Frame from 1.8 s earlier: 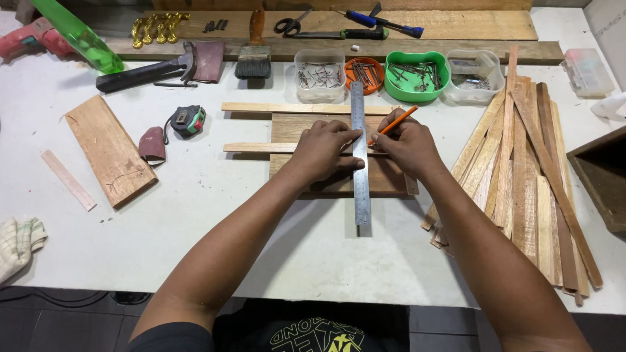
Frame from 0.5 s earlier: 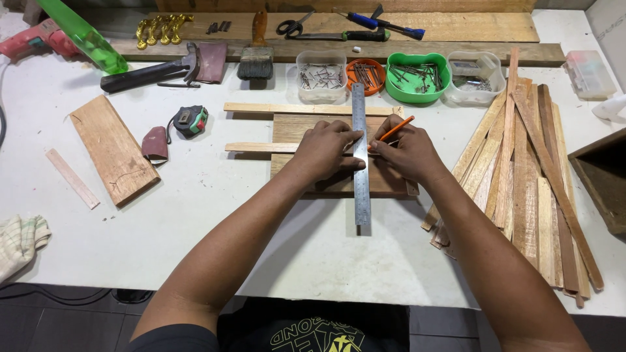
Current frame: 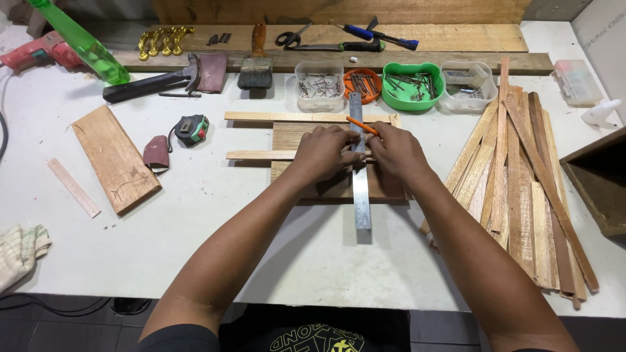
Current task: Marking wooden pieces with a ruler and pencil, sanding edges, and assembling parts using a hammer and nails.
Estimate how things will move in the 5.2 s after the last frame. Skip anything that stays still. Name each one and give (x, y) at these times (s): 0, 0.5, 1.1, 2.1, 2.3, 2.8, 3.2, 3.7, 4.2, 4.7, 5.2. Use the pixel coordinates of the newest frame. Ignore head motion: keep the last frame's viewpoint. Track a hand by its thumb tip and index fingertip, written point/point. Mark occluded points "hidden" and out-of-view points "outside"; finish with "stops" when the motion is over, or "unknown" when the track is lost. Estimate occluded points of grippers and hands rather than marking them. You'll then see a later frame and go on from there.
steel ruler: (359, 160) (360, 161) (341, 161) (314, 170) (314, 170) (316, 173) stops
orange pencil: (365, 127) (362, 126) (345, 126) (343, 122) (348, 135) (351, 139) (350, 140) (349, 143) (347, 147) stops
left hand: (361, 158)/(357, 136) (359, 146)/(354, 137) (338, 139)/(337, 134) (312, 180)/(318, 151) (315, 182)/(318, 152) (318, 186)/(320, 156) (320, 190)/(321, 160) stops
right hand: (371, 137)/(377, 135) (368, 138)/(368, 137) (350, 139)/(346, 137) (334, 131)/(339, 147) (335, 141)/(337, 150) (337, 144)/(334, 151) (336, 146)/(333, 154) (333, 147)/(332, 154) (331, 155)/(333, 160) stops

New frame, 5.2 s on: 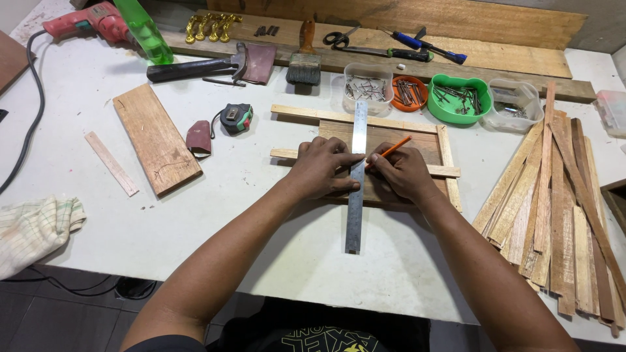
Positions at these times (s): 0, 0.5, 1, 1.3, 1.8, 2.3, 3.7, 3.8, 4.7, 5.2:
steel ruler: (357, 174) (356, 172) (332, 163) (313, 166) (304, 169) (305, 170) (306, 170) (305, 170) (304, 165) (305, 173)
orange pencil: (389, 151) (384, 147) (357, 147) (344, 149) (345, 137) (344, 142) (345, 139) (345, 140) (332, 121) (308, 133)
left hand: (359, 190)/(361, 160) (359, 155)/(355, 141) (332, 142)/(334, 129) (313, 144)/(314, 130) (310, 164)/(311, 144) (312, 164)/(313, 146) (312, 164)/(312, 146) (312, 163)/(312, 145) (310, 144)/(306, 132) (302, 132)/(296, 116)
right hand: (374, 156)/(372, 161) (372, 141)/(371, 136) (340, 143)/(339, 135) (325, 145)/(324, 136) (326, 147)/(327, 143) (324, 152)/(326, 152) (323, 149)/(325, 148) (323, 151)/(324, 152) (319, 141)/(331, 141) (313, 152)/(317, 144)

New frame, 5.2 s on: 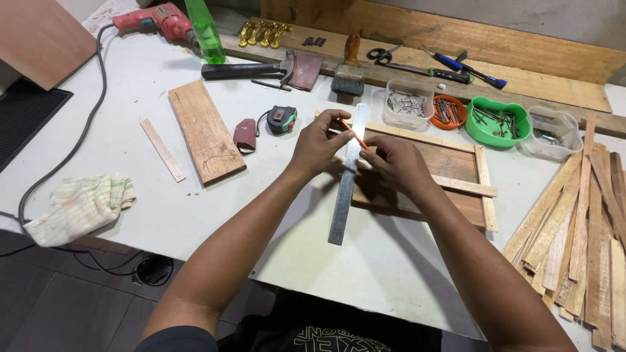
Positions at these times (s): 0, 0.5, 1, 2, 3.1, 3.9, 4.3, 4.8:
steel ruler: (350, 170) (350, 170) (350, 171) (341, 161) (282, 89) (299, 94) stops
orange pencil: (354, 135) (344, 138) (313, 136) stops
left hand: (353, 133)/(348, 118) (329, 136)/(327, 131) (299, 136)/(293, 135) (336, 164)/(332, 166) (270, 93)/(272, 82) (318, 105)/(318, 89) (399, 166)/(402, 148) (426, 179)/(424, 166)
right hand: (362, 153)/(365, 146) (361, 147)/(365, 143) (331, 134)/(332, 133) (366, 153)/(352, 140) (306, 92)/(305, 84) (343, 108)/(338, 96) (415, 158)/(417, 146) (460, 185)/(461, 172)

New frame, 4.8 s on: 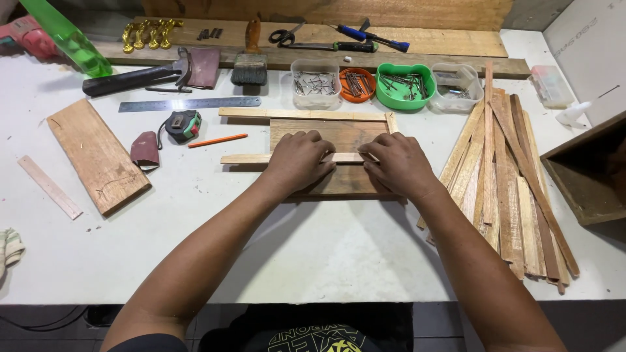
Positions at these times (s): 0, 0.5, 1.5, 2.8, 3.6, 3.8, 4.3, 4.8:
long pale wooden strip: (315, 157) (305, 158) (298, 162) (307, 175) (310, 171) stops
short pale wooden strip: (397, 149) (389, 150) (392, 146) (384, 139) (385, 144) (388, 150) (392, 152) (395, 151)
left hand: (332, 166)/(328, 154) (368, 159)/(368, 149) (360, 165)/(362, 157) (392, 178)/(387, 169) (375, 129)/(374, 118) (358, 111)/(361, 106) (359, 112)/(352, 108) (362, 112)/(353, 107)
right hand: (365, 164)/(364, 151) (390, 161)/(388, 138) (395, 162)/(390, 134) (391, 155)/(390, 141) (387, 126)/(391, 115) (383, 114)/(391, 107) (378, 108)/(392, 108) (380, 104)/(393, 104)

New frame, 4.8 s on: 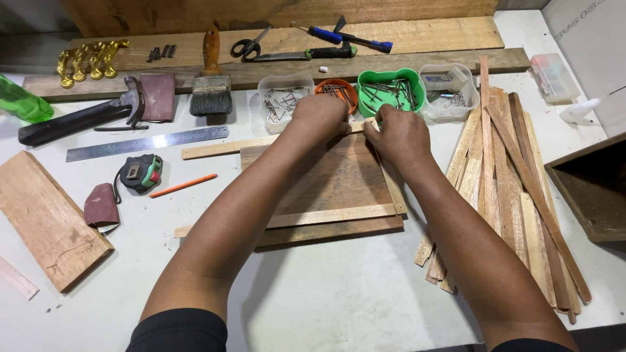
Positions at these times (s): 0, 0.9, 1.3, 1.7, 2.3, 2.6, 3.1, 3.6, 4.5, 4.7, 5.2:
long pale wooden strip: (288, 221) (288, 221) (288, 221) (288, 221) (288, 221) (282, 206) (285, 206) (281, 202) (276, 198) stops
long pale wooden strip: (274, 141) (276, 148) (278, 143) (280, 136) (273, 121) stops
short pale wooden strip: (386, 168) (387, 171) (388, 168) (388, 167) (386, 160) (384, 159) (380, 157) (378, 157) (375, 157) (376, 159) (374, 165)
wide brown wooden board: (317, 188) (317, 188) (320, 185) (323, 178) (320, 167) (308, 158) stops
left hand: (347, 132)/(337, 126) (338, 178)/(337, 133) (301, 198)/(272, 159) (295, 189)/(258, 156) (324, 187)/(297, 155) (374, 228)/(369, 201) (382, 216)/(376, 197) (387, 215)/(375, 200) (386, 215)/(370, 202) (387, 216)/(369, 202) (321, 210)/(306, 193)
right hand: (366, 124)/(382, 122) (365, 158)/(393, 133) (359, 181)/(392, 151) (357, 178)/(388, 157) (367, 162)/(394, 134) (380, 169)/(389, 141) (379, 165)/(388, 136) (377, 164)/(386, 137) (376, 162)/(385, 134) (376, 161)/(385, 135) (309, 176)/(314, 153)

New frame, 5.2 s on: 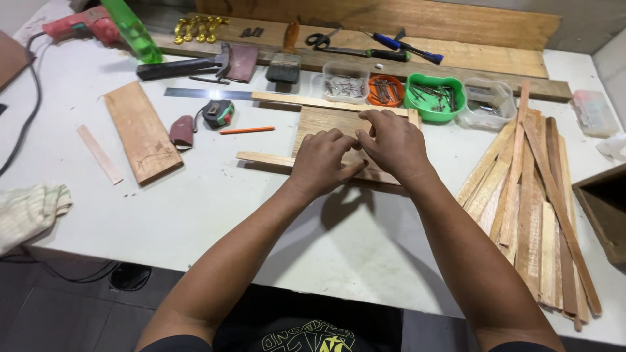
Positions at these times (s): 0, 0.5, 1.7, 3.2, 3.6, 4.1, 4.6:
small thin pinkish wood slat: (100, 154) (100, 154) (82, 149) (119, 127) (123, 130) (124, 133) (122, 136)
left hand: (362, 164)/(352, 149) (289, 166)/(281, 156) (61, 161)/(49, 155) (89, 137)/(77, 124) (93, 144)/(75, 125) (95, 143)/(86, 131) (98, 156)/(91, 135)
right hand: (358, 134)/(365, 118) (285, 141)/(288, 127) (73, 165)/(67, 152) (92, 139)/(92, 129) (94, 135)/(90, 124) (119, 137)/(102, 128) (117, 144)/(96, 132)

